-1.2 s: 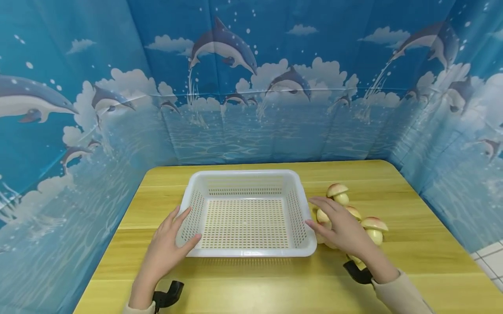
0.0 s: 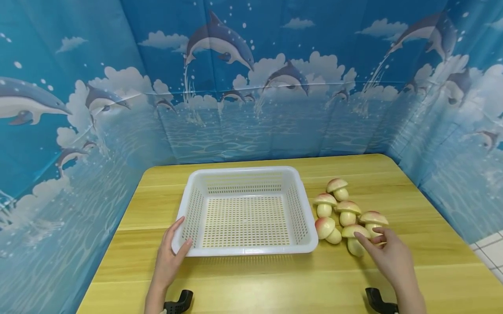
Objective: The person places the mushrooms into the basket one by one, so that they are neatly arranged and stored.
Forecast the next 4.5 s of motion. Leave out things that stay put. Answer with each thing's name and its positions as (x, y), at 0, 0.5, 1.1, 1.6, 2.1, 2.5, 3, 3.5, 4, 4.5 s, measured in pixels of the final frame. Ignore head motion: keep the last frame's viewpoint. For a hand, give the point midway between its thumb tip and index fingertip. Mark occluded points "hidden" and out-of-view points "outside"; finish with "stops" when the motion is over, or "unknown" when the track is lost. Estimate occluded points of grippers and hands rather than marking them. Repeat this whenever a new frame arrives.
cream mushroom with red-tinged cap: (355, 240) (355, 240) (355, 238) (355, 237) (356, 236) (356, 236) (355, 237) (357, 236) (358, 231) (346, 209)
right hand: (373, 233) (373, 238) (368, 241) (366, 240) (366, 239) (365, 240) (363, 243) (367, 241) (367, 238) (354, 220)

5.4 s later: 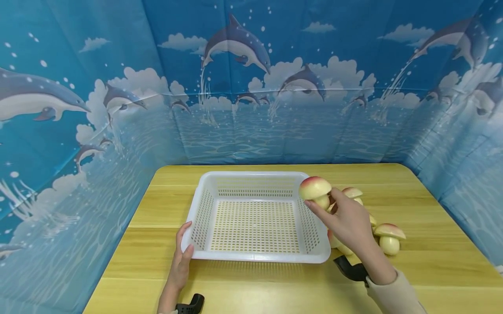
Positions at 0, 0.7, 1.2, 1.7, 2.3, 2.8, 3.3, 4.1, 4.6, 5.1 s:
cream mushroom with red-tinged cap: (317, 192) (263, 181) (240, 187) (234, 187) (234, 195) (233, 200) (233, 203) stops
right hand: (323, 206) (272, 192) (249, 195) (241, 197) (242, 202) (241, 205) (242, 209) (243, 210) stops

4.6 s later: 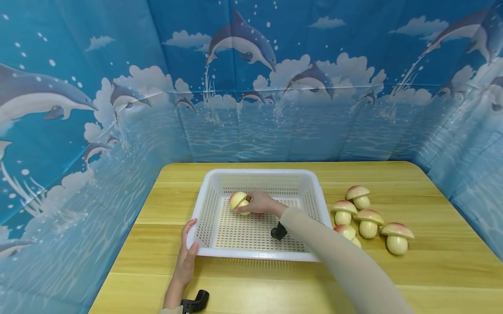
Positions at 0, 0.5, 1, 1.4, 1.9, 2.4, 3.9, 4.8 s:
right hand: (249, 209) (250, 209) (253, 209) (257, 210) (264, 206) (272, 202) (329, 194) (355, 220)

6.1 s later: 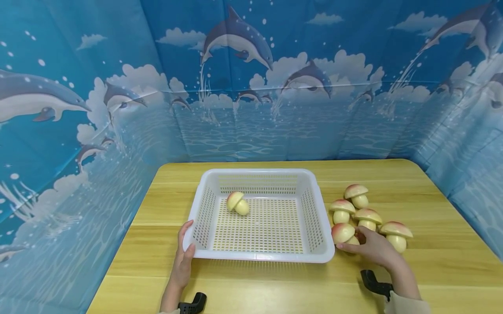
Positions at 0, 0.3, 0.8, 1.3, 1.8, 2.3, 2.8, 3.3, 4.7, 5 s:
cream mushroom with red-tinged cap: (345, 236) (344, 236) (344, 236) (345, 235) (345, 235) (346, 236) (346, 237) (348, 235) (353, 207) (347, 197)
right hand: (354, 240) (355, 244) (355, 245) (355, 246) (355, 245) (355, 247) (356, 247) (358, 245) (359, 215) (353, 207)

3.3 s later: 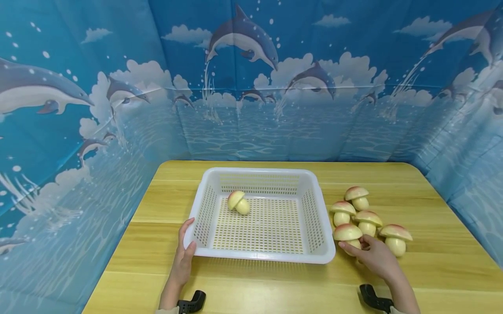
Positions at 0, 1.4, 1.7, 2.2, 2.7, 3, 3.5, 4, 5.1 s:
cream mushroom with red-tinged cap: (349, 236) (354, 209) (349, 199) (327, 186) (303, 185) (286, 185) (271, 185) (261, 192) (257, 197)
right hand: (359, 247) (360, 218) (354, 209) (335, 199) (313, 197) (296, 196) (280, 196) (271, 201) (267, 205)

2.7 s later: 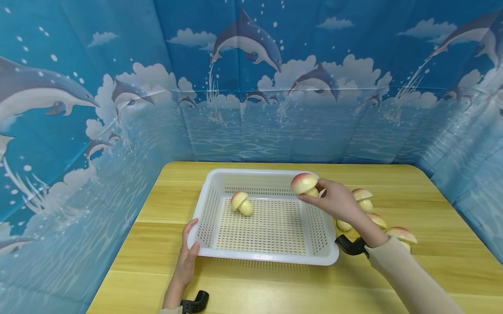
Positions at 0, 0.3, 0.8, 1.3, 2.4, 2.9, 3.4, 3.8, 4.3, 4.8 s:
cream mushroom with red-tinged cap: (306, 186) (289, 186) (273, 186) (264, 193) (260, 198) (260, 199) stops
right hand: (315, 198) (298, 197) (283, 196) (273, 202) (270, 206) stops

